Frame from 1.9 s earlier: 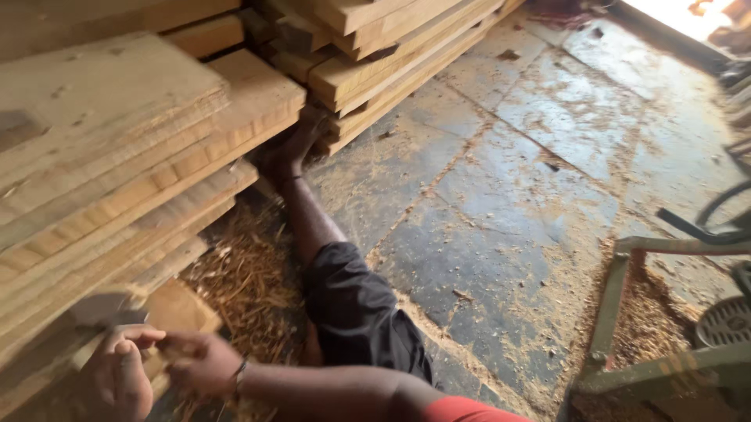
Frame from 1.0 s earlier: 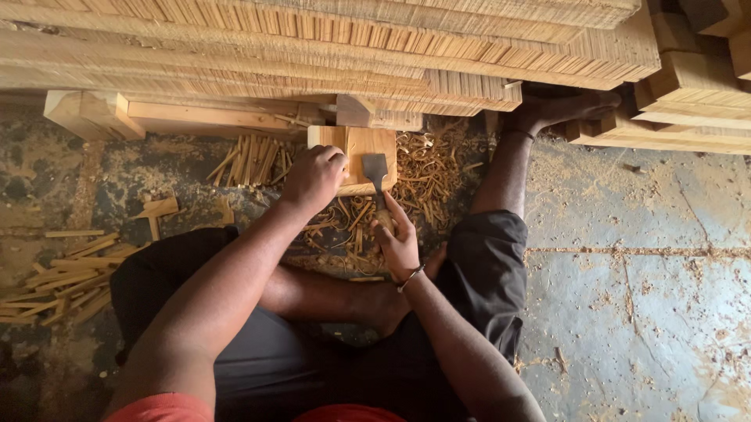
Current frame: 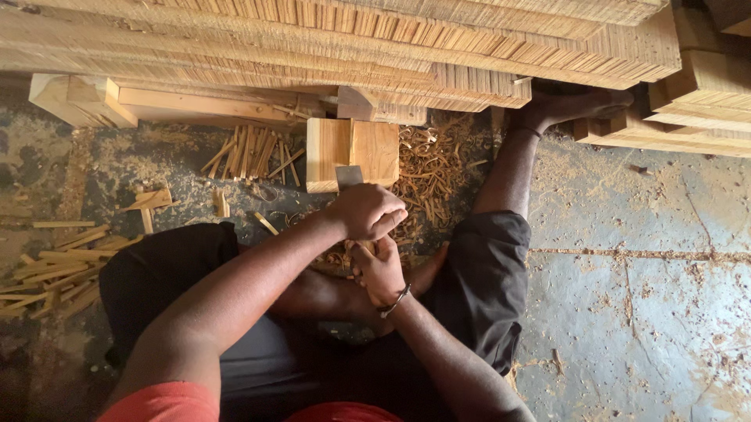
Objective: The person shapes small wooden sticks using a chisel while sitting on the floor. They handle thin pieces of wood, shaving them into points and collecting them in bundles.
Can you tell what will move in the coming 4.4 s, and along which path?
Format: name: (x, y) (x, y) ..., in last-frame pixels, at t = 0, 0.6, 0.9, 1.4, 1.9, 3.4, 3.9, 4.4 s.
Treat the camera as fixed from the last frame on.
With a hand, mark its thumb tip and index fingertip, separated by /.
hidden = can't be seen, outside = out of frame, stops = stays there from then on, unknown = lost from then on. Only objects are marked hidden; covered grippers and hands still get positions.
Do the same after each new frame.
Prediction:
wide-bladed chisel with wooden handle: (358, 216) (364, 149) (373, 175) (401, 185) (378, 186) (364, 170) (368, 218) (361, 202)
left hand: (402, 216)/(387, 221) (406, 149)/(401, 151) (393, 142)/(389, 144) (366, 171)/(365, 158) (352, 161)/(348, 153) (403, 152)/(404, 146) (404, 216)/(390, 221) (403, 191)/(402, 189)
right hand: (351, 243)/(354, 239) (356, 185)/(356, 183) (363, 188)/(367, 167) (392, 208)/(405, 180) (375, 213)/(385, 185) (353, 188)/(354, 176) (361, 245)/(362, 239) (352, 226)/(353, 216)

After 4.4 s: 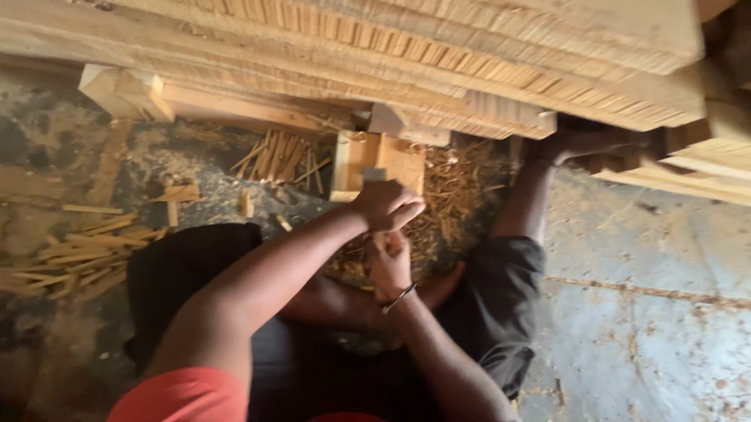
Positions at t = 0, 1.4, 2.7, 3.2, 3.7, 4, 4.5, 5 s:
wide-bladed chisel with wooden handle: (379, 216) (408, 182) (408, 198) (399, 210) (378, 227) (378, 225) (378, 205) (381, 174)
left hand: (422, 209)/(419, 207) (387, 193)/(372, 185) (369, 172)/(371, 166) (373, 174)/(380, 159) (418, 224)/(406, 227) (419, 222)/(406, 225) (419, 196)/(414, 199) (416, 149)/(412, 153)
right hand: (368, 238)/(370, 228) (402, 207)/(417, 182) (400, 222)/(413, 198) (391, 236)/(405, 208) (373, 253)/(374, 246) (374, 250)/(374, 247) (371, 228)/(372, 222) (372, 193)/(376, 175)

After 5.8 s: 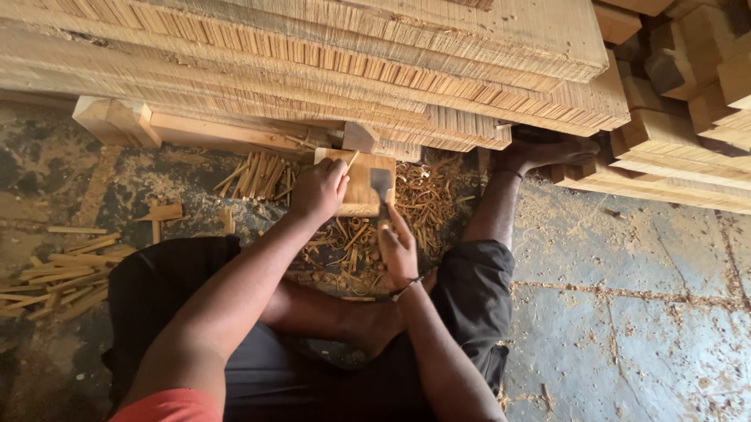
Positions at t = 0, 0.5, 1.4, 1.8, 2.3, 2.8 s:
wide-bladed chisel with wooden handle: (384, 207) (379, 210) (361, 240) (361, 220) (361, 188) (420, 194)
left hand: (345, 174)/(339, 175) (349, 191)/(347, 182) (392, 237)/(382, 241) (393, 214)/(387, 221) (387, 166)/(388, 174) (365, 191)/(348, 176)
right hand: (383, 230)/(391, 205) (378, 231)/(386, 208) (356, 263)/(357, 258) (356, 245)/(356, 238) (351, 205)/(352, 192) (419, 217)/(426, 187)

